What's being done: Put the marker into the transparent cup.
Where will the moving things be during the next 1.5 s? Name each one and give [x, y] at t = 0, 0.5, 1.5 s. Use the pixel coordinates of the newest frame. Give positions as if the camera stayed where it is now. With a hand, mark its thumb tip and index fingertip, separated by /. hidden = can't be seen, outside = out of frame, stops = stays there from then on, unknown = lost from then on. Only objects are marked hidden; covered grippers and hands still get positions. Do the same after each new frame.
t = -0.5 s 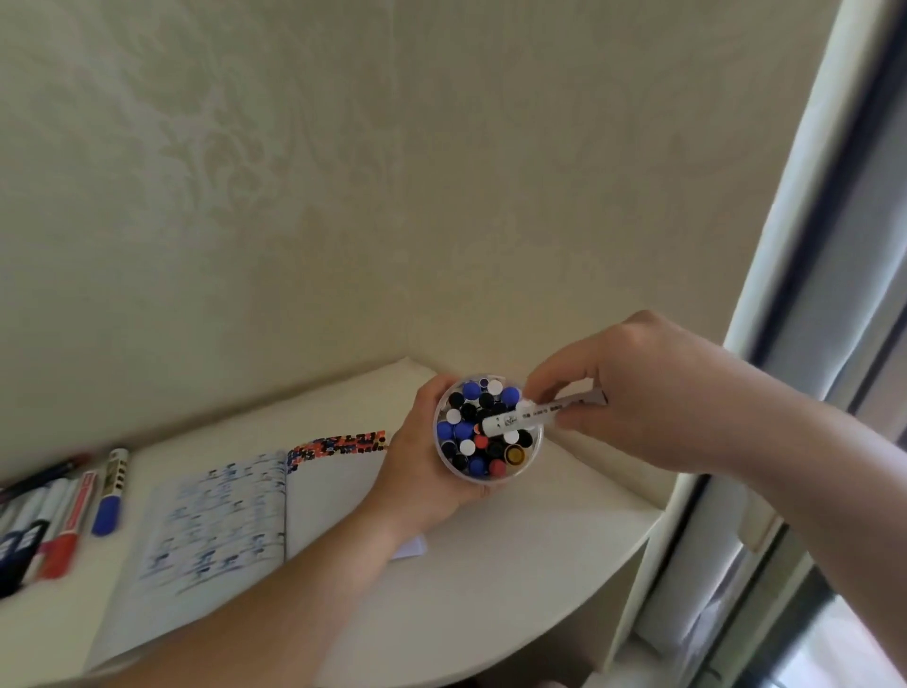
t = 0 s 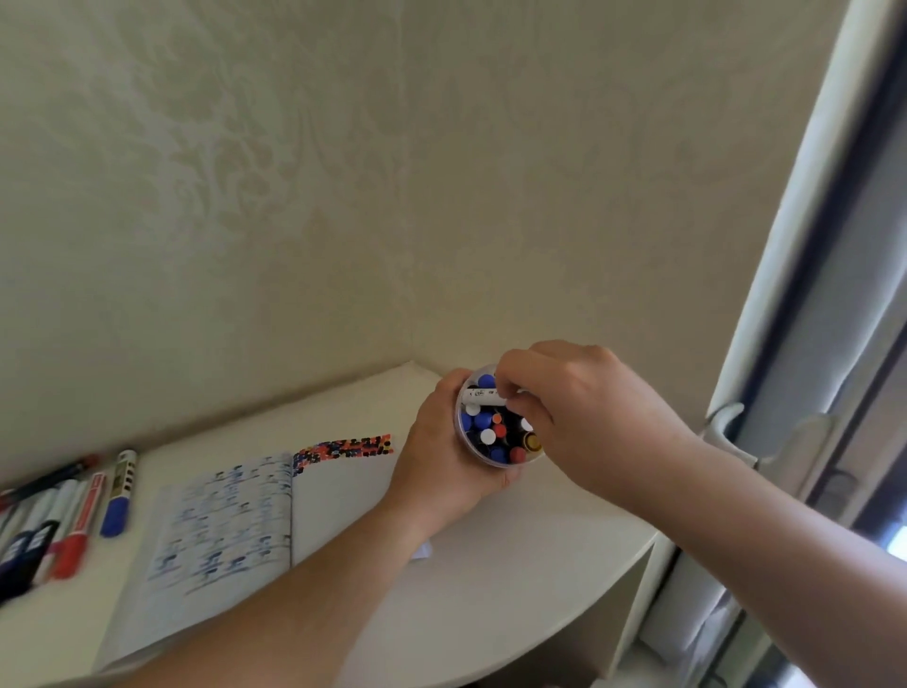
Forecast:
white marker with black cap: [496, 397] [535, 370] hidden
transparent cup of markers: [496, 423] [519, 410] [497, 418]
left hand: [527, 462]/[496, 380] [560, 467]/[512, 375] [509, 419]/[477, 386]
right hand: [537, 406]/[515, 401] [540, 375]/[545, 357] [469, 368]/[482, 383]

